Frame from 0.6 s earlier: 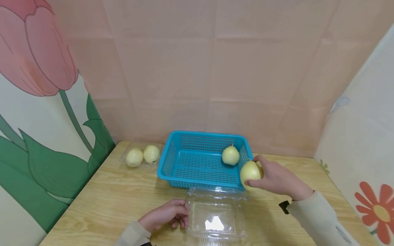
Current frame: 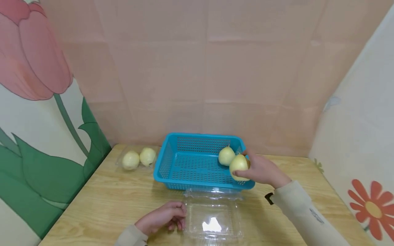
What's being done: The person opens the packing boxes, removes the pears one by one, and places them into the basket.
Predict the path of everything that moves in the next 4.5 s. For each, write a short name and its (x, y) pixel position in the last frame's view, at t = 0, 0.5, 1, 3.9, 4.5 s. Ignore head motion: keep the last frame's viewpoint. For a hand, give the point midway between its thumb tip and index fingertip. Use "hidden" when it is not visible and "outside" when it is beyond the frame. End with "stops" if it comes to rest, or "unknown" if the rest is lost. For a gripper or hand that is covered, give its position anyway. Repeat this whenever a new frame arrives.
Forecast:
pale yellow pear: (239, 167) (234, 165) (233, 161) hidden (228, 172)
right hand: (245, 164) (240, 162) (238, 158) unknown

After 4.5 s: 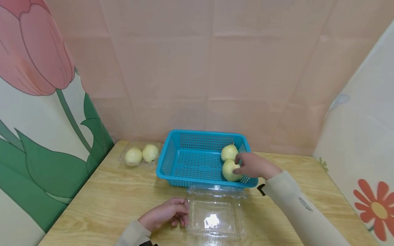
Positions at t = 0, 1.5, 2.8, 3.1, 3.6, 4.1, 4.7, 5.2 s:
empty clear plastic clamshell box: (215, 213) (215, 213) (215, 212) (215, 212) (216, 212) (225, 215) (244, 216) (260, 216)
right hand: (242, 170) (253, 193) (247, 212) (245, 213) (246, 213) (255, 214) (274, 214) (289, 213)

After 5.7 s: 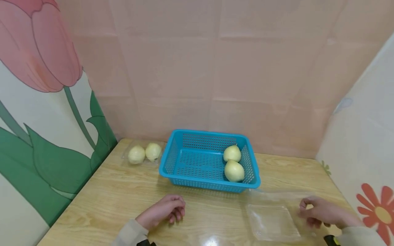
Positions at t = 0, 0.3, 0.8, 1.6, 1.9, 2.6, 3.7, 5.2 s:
empty clear plastic clamshell box: (275, 217) (285, 210) (283, 190) (278, 182) (283, 183) stops
clear plastic box with two pears: (144, 153) (144, 153) (144, 153) (144, 153) (144, 153) (144, 153) (144, 153) (139, 165)
left hand: (192, 207) (192, 208) (192, 207) (188, 203) (183, 197) (154, 173) (127, 158) (121, 167)
right hand: (308, 214) (316, 212) (314, 200) (306, 183) (307, 181) (317, 176) (297, 179) (273, 203)

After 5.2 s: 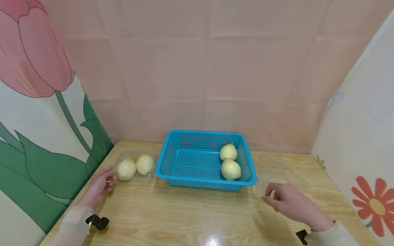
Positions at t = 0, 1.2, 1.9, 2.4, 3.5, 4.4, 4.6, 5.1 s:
clear plastic box with two pears: (135, 167) (133, 185) (137, 202) (150, 211) (192, 208) (212, 210) stops
left hand: (117, 170) (116, 186) (120, 196) (132, 204) (174, 206) (193, 213) (193, 213) (193, 217)
right hand: (270, 200) (265, 204) (259, 208) (256, 209) (250, 211) (244, 213) (245, 213) (230, 214)

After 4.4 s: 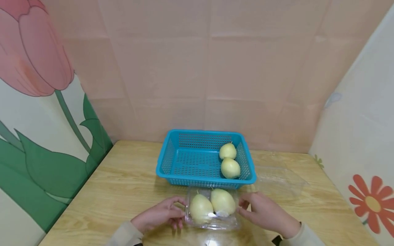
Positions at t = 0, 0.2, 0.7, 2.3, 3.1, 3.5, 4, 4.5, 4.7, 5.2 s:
left hand: (194, 211) (194, 212) (194, 215) (196, 219) (196, 219) (195, 219) (195, 221) (196, 220) stops
right hand: (244, 211) (245, 211) (230, 212) (195, 216) (194, 217) (196, 216) (196, 217) (197, 217) (197, 217) (196, 214)

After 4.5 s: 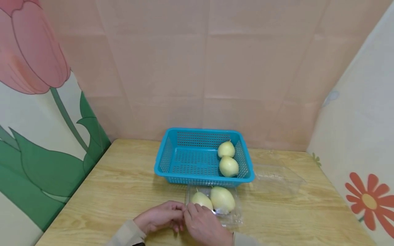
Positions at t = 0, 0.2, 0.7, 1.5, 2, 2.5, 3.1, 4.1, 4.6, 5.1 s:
right hand: (196, 216) (196, 215) (195, 212) (196, 215) (197, 212) (201, 217) (213, 217) (223, 215) (228, 203) (234, 196)

